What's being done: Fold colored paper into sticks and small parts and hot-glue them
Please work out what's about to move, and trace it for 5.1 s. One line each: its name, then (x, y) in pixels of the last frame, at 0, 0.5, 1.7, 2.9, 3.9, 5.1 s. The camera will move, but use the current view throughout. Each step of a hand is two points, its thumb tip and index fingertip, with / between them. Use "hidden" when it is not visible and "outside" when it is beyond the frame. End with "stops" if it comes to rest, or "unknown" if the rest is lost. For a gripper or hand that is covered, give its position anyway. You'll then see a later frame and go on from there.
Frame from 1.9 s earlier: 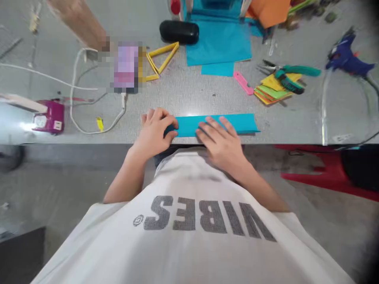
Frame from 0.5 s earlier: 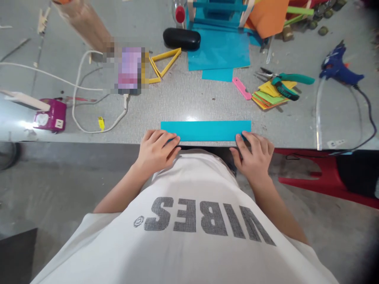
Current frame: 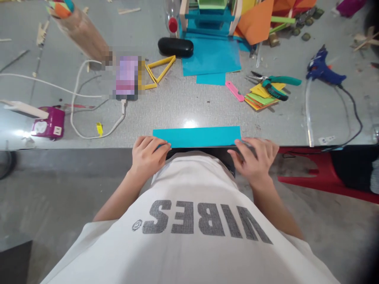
left hand: (167, 147)/(169, 150) (169, 144)/(169, 148) (167, 141)/(164, 139) (173, 152)/(171, 134) (171, 141)/(169, 147) (170, 141)/(166, 142)
right hand: (227, 151)/(232, 141) (218, 145)/(220, 148) (192, 151)/(181, 142) (225, 150)/(230, 134) (222, 145)/(220, 147) (197, 150)/(189, 144)

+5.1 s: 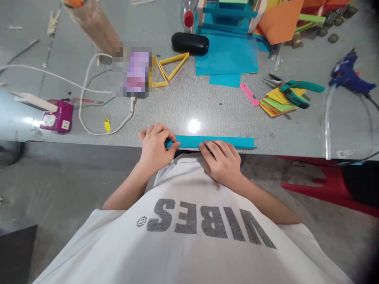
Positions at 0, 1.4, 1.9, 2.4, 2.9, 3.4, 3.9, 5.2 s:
long blue folded paper strip: (208, 143) (204, 134) (205, 134) (205, 133) (203, 142) stops
left hand: (177, 142)/(173, 143) (202, 153)/(200, 133) (208, 155)/(211, 135) (178, 155)/(172, 131) (183, 150)/(185, 151) (179, 139)/(173, 145) (175, 139)/(168, 142) (191, 151)/(199, 142)
right hand: (205, 154)/(197, 147) (217, 146)/(217, 139) (228, 147)/(235, 135) (234, 146)/(239, 136) (225, 151)/(224, 148) (227, 150)/(228, 153) (233, 144)/(236, 151) (202, 156)/(194, 144)

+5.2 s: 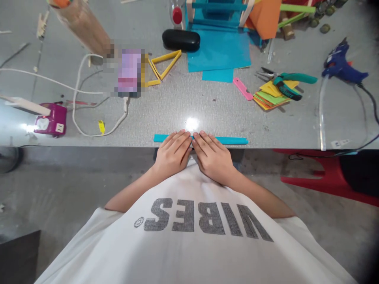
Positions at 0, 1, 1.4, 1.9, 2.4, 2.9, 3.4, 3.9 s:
long blue folded paper strip: (200, 140) (205, 137) (205, 136) (206, 134) (205, 134) (205, 133) (205, 134) (203, 143)
left hand: (188, 148)/(195, 138) (203, 151)/(207, 132) (205, 151)/(208, 132) (218, 152)/(227, 133) (218, 152)/(225, 132) (214, 155)/(220, 135) (178, 153)/(176, 134) (170, 143)/(171, 146)
right hand: (198, 152)/(190, 141) (208, 148)/(212, 133) (221, 146)/(222, 136) (224, 144)/(232, 133) (224, 148)/(233, 132) (223, 150)/(233, 133) (223, 149)/(232, 132) (235, 147)/(238, 148)

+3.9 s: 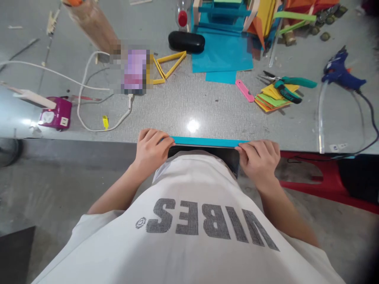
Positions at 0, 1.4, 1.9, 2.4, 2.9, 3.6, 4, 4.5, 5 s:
long blue folded paper strip: (204, 142) (208, 142) (207, 142) (207, 139) (191, 111) (187, 113) (189, 111) (201, 98) (212, 86)
left hand: (172, 141)/(173, 144) (190, 152)/(194, 137) (188, 148)/(192, 139) (197, 143)/(198, 145) (220, 94)/(213, 105) (213, 90)/(207, 107) (213, 99)/(208, 107) (213, 88)/(210, 100) (214, 90)/(210, 103)
right hand: (236, 147)/(239, 148) (197, 153)/(189, 141) (236, 158)/(233, 144) (233, 132)/(233, 135) (210, 60)/(224, 84) (209, 73)/(215, 91) (214, 64)/(215, 90) (236, 41)/(233, 67) (226, 51)/(229, 76)

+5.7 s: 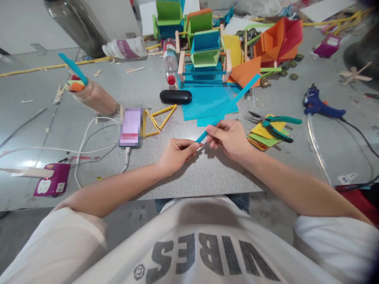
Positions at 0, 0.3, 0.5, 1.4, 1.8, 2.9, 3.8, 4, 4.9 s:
long blue folded paper strip: (222, 115) (236, 105) (234, 103) (235, 104) (216, 119) (209, 135) (200, 150) (199, 151) (185, 162)
left hand: (205, 144)/(203, 150) (205, 144)/(204, 150) (204, 144)/(202, 151) (200, 148)/(200, 153) (206, 147)/(204, 151) (200, 154)/(199, 158) (202, 154)/(200, 159) (205, 154)/(199, 158) (205, 144)/(202, 151)
right hand: (204, 123)/(212, 133) (211, 116)/(217, 127) (207, 121)/(214, 132) (206, 125)/(211, 133) (194, 137)/(208, 143) (208, 119)/(219, 132) (228, 100)/(231, 107) (225, 104)/(229, 115) (198, 132)/(207, 140)

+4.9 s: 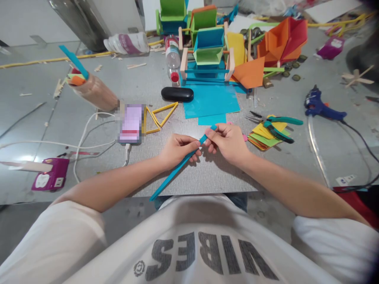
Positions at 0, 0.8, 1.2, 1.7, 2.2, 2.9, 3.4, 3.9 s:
long blue folded paper strip: (185, 160) (183, 168) (184, 166) (189, 152) (188, 155) (187, 156) (186, 157) (184, 150)
blue hot glue gun: (321, 106) (321, 106) (321, 106) (321, 106) (321, 106) (321, 106) (320, 107) outside
left hand: (206, 142)/(203, 149) (203, 148)/(200, 154) (206, 145)/(201, 151) (203, 148)/(204, 146) (198, 146)/(202, 152) (199, 148)/(197, 157) (201, 147)/(198, 156) (199, 136)/(195, 146)
right hand: (199, 130)/(208, 138) (200, 132)/(206, 137) (198, 133)/(207, 139) (208, 120)/(214, 126) (200, 134)/(206, 135) (228, 110)/(233, 108) (323, 118)/(324, 102) outside/(362, 59)

